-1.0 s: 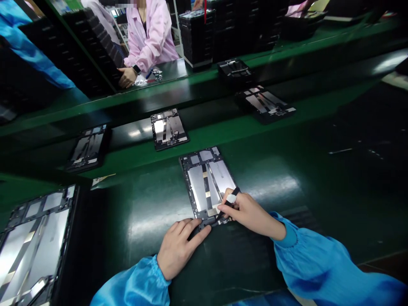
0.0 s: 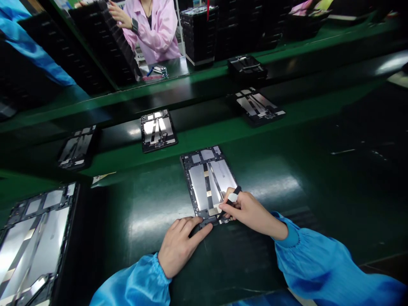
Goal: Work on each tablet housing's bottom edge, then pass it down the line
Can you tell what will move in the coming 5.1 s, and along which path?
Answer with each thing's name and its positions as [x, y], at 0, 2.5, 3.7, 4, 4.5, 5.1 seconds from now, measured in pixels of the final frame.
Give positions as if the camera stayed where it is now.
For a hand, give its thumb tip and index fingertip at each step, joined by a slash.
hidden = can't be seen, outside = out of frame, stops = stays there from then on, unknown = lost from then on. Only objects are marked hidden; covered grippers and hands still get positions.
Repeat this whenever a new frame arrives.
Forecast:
black tweezers with white label: [231, 201] [258, 230] [222, 233] [221, 236] [223, 236] [240, 237]
open black tablet housing: [210, 184] [143, 137] stops
open black tablet housing: [157, 130] [200, 198] [213, 192] stops
left hand: [199, 234]/[210, 225] [177, 199]/[176, 188] [205, 234]/[206, 237] [198, 244]/[205, 231] [196, 244]/[206, 233] [198, 243]/[209, 230]
right hand: [218, 206]/[224, 208] [239, 236]/[228, 215] [213, 229]/[201, 223] [221, 228]/[200, 225] [218, 227]/[200, 223] [225, 236]/[220, 232]

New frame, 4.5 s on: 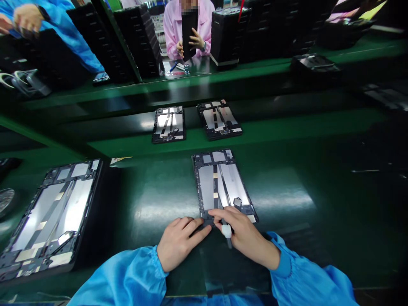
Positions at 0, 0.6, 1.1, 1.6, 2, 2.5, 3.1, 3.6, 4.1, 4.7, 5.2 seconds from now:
black tweezers with white label: [226, 231] [244, 234] [250, 229] [243, 236] [243, 243] [232, 261] [225, 202] [223, 202] [224, 201] [238, 207] [239, 207]
left hand: [199, 233]/[209, 226] [201, 233]/[212, 224] [198, 234]/[211, 226] [199, 238]/[209, 231] [205, 269]/[215, 262] [207, 296]/[217, 286] [202, 234]/[207, 229] [202, 235]/[208, 229] [202, 234]/[208, 228] [199, 231]/[211, 226] [200, 231]/[214, 225]
right hand: [222, 223]/[205, 215] [229, 230]/[223, 226] [235, 224]/[229, 223] [228, 234]/[221, 229] [226, 246]/[228, 248] [218, 266]/[223, 272] [211, 205]/[219, 207] [211, 207]/[217, 209] [211, 205]/[216, 208] [227, 208]/[230, 213] [227, 206]/[230, 213]

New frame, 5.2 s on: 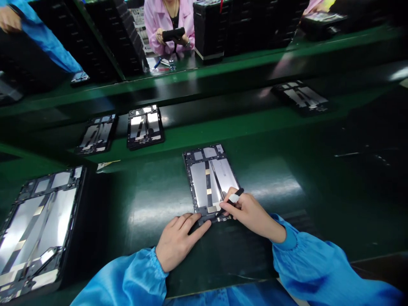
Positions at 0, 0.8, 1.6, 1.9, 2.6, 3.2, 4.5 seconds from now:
black tweezers with white label: [231, 201] [238, 198] [234, 190] [232, 187] [256, 192] [237, 219] [246, 222]
open black tablet housing: [212, 182] [211, 181] [185, 108] stops
open black tablet housing: [145, 127] [145, 127] [145, 127] [126, 126] [216, 188] [217, 183] [215, 179]
left hand: [196, 230]/[209, 222] [202, 233]/[208, 223] [118, 127]/[110, 126] [122, 131]/[120, 133] [190, 208]/[187, 192] [204, 216]/[204, 212] [199, 225]/[209, 216]
right hand: [220, 202]/[224, 208] [226, 197]/[230, 203] unknown

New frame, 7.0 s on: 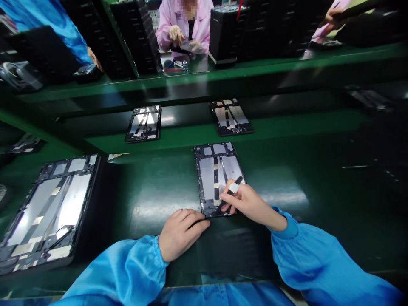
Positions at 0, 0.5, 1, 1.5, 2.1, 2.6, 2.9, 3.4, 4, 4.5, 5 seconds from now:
black tweezers with white label: [231, 191] [224, 192] [225, 192] [238, 195] [241, 193] [240, 192] [252, 186] [247, 192] [219, 156] [213, 141] [266, 224]
open black tablet housing: [220, 178] [220, 177] [220, 176] [222, 175] [225, 174] [223, 173] [225, 176] [186, 205] [130, 119] [114, 123] [114, 123]
open black tablet housing: [231, 116] [231, 116] [231, 116] [231, 116] [231, 116] [231, 116] [231, 116] [231, 116] [231, 116] [184, 121] [214, 171]
left hand: [204, 230]/[210, 226] [202, 224]/[208, 219] [200, 224]/[211, 216] [200, 222]/[212, 215] [201, 221]/[214, 214] [208, 219]/[220, 212] [202, 220]/[211, 213] [164, 208]/[159, 193] [136, 138]/[130, 137] [168, 146]/[167, 140] [199, 211]/[190, 185]
right hand: [218, 197]/[225, 200] [212, 197]/[217, 199] [212, 197]/[217, 199] [227, 197]/[230, 203] [228, 195]/[231, 201] [228, 194]/[233, 200] [238, 184]/[241, 188] [238, 188]/[227, 191] [214, 151]/[211, 145] [208, 143]/[209, 135] [256, 225]/[251, 208]

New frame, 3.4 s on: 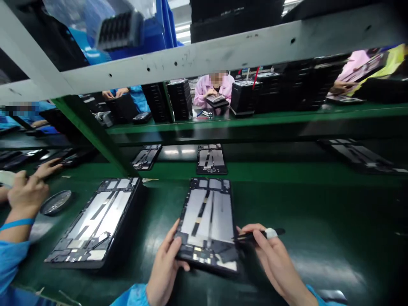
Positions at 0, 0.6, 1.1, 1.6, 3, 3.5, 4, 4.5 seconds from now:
black tweezers with white label: [265, 234] [238, 193] [233, 178] [295, 287] [247, 264] [246, 264] [243, 271] [245, 271]
open black tablet housing: [208, 224] [172, 155] [168, 160] stops
open black tablet housing: [211, 159] [211, 159] [210, 161] [230, 204] [240, 216] stops
left hand: [183, 233]/[179, 219] [168, 166]/[164, 165] [192, 176]/[192, 171] [215, 248]/[208, 217] [227, 256]/[228, 256] [227, 261]/[227, 263] [220, 267]/[226, 261] [214, 267]/[227, 263]
right hand: [254, 227]/[245, 229] [233, 187]/[230, 180] [228, 178]/[229, 171] [282, 286]/[274, 259] [233, 257]/[229, 250] [234, 260]/[228, 251] [238, 263]/[225, 249] [238, 261]/[227, 251]

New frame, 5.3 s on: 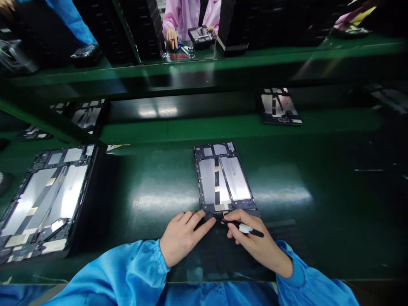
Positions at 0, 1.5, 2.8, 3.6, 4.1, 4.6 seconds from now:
black tweezers with white label: [243, 228] [220, 228] [224, 195] [243, 201] stops
left hand: [200, 226]/[213, 217] [194, 252]/[208, 250] [202, 227]/[209, 222] [201, 226]/[212, 220] [200, 224]/[214, 219] [207, 224]/[220, 216]
right hand: [229, 223]/[225, 222] [209, 233]/[213, 236] [210, 203]/[217, 202] [229, 202]/[234, 206] stops

